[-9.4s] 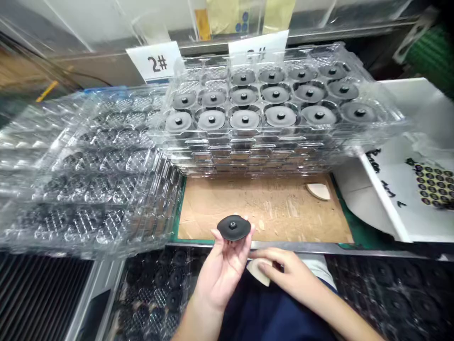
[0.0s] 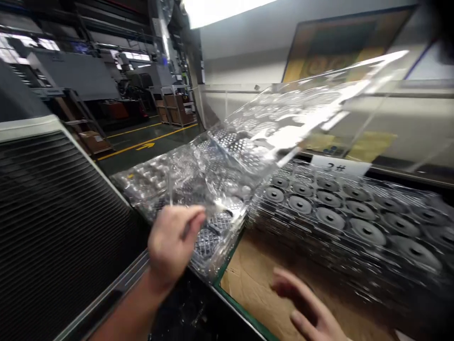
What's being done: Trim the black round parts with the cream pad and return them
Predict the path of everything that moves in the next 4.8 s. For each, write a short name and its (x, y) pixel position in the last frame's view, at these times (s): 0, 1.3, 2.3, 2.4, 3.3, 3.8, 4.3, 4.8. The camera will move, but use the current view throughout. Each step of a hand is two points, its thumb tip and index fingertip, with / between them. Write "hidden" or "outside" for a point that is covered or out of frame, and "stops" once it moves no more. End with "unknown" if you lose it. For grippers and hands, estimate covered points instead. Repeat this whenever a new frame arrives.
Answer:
black round plastic disc: hidden (317, 288) (317, 288) (317, 288) (308, 284) (328, 335) (305, 299) (294, 290)
cream wedge-shaped pad: hidden (352, 333) (352, 333) (352, 333) (352, 333) (352, 333) (348, 337) (336, 332)
left hand: (199, 215)/(201, 209) outside outside outside (314, 297)/(300, 260) outside/(308, 298) (295, 293)/(300, 288) (287, 286)/(290, 279)

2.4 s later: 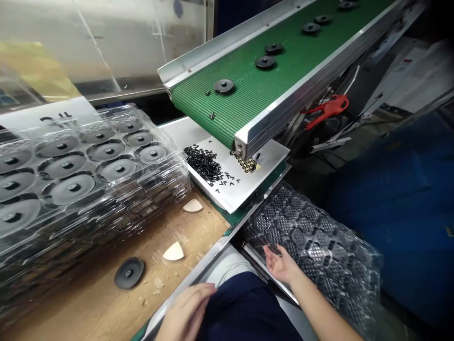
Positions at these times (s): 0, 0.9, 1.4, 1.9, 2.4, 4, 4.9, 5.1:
black round plastic disc: (129, 273) (122, 282) outside outside outside hidden (72, 327) (78, 313)
cream wedge-shaped pad: (174, 252) (174, 252) (174, 252) (173, 260) (166, 271) hidden (179, 253) (180, 252)
left hand: (206, 305)/(216, 293) (138, 278)/(100, 274) outside/(88, 335) outside/(84, 331) outside unknown

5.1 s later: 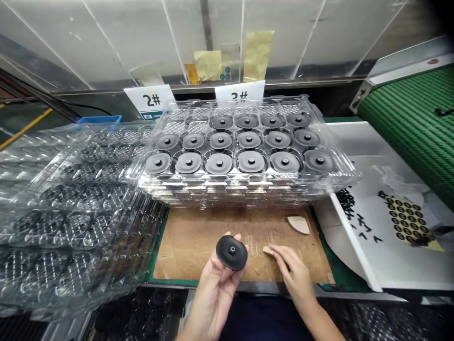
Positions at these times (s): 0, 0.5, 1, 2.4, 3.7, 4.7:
black round plastic disc: (231, 252) (240, 266) (236, 301) (214, 242) (213, 278) (205, 256)
cream wedge-shaped pad: (270, 250) (265, 245) outside (253, 243) (228, 305) (239, 338)
left hand: (215, 254)/(228, 238) (229, 275)/(234, 249) (239, 309)/(238, 271) (206, 242)/(210, 228) (213, 291)/(205, 250) (197, 259)/(198, 234)
right hand: (274, 255)/(268, 248) (264, 252)/(254, 240) (242, 321)/(224, 315) (253, 241)/(246, 238) (229, 296)/(213, 294) (233, 325)/(226, 336)

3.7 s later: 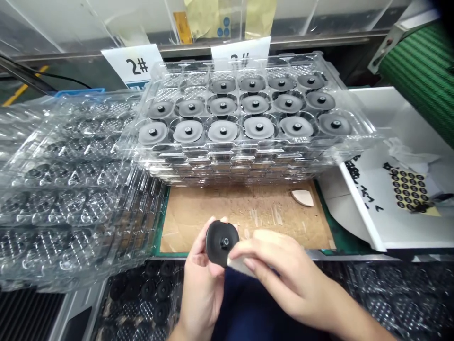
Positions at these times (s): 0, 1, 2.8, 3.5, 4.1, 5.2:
black round plastic disc: (223, 243) (211, 225) (244, 278) (233, 232) hidden hidden
cream wedge-shaped pad: (241, 265) (251, 295) hidden (261, 228) hidden hidden
left hand: (224, 254)/(212, 218) (204, 227)/(202, 206) (238, 257)/(248, 232) (223, 235)/(228, 214) (235, 244)/(236, 226) unknown
right hand: (241, 257)/(225, 257) (244, 284)/(237, 294) (246, 242)/(225, 241) (260, 224)/(255, 220) (239, 232)/(224, 227) (246, 240)/(228, 243)

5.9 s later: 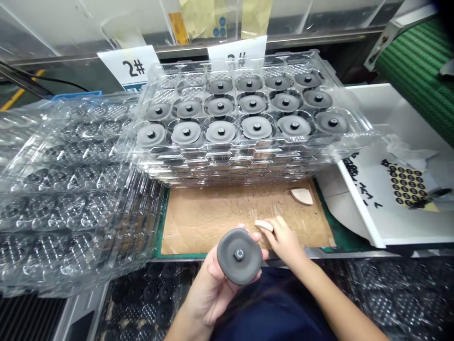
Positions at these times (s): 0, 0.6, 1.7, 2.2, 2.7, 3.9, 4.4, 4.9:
black round plastic disc: (239, 256) (244, 255) (230, 246) (253, 264) hidden (232, 252) (230, 265) (216, 254)
cream wedge-shaped pad: (265, 225) (233, 252) (244, 265) (276, 259) hidden (256, 256) (242, 236) (236, 226)
left hand: (216, 266)/(242, 231) (234, 269)/(244, 232) (228, 243)/(233, 222) (244, 289)/(254, 238) (237, 265)/(249, 235) (218, 265)/(230, 227) (221, 267)/(238, 238) (197, 258)/(216, 219)
right hand: (267, 226)/(260, 222) (266, 251)/(243, 249) (236, 255)/(219, 254) (288, 261)/(267, 254) (240, 264)/(220, 273) (257, 255)/(240, 254) (237, 239)/(217, 244) (244, 224)/(235, 218)

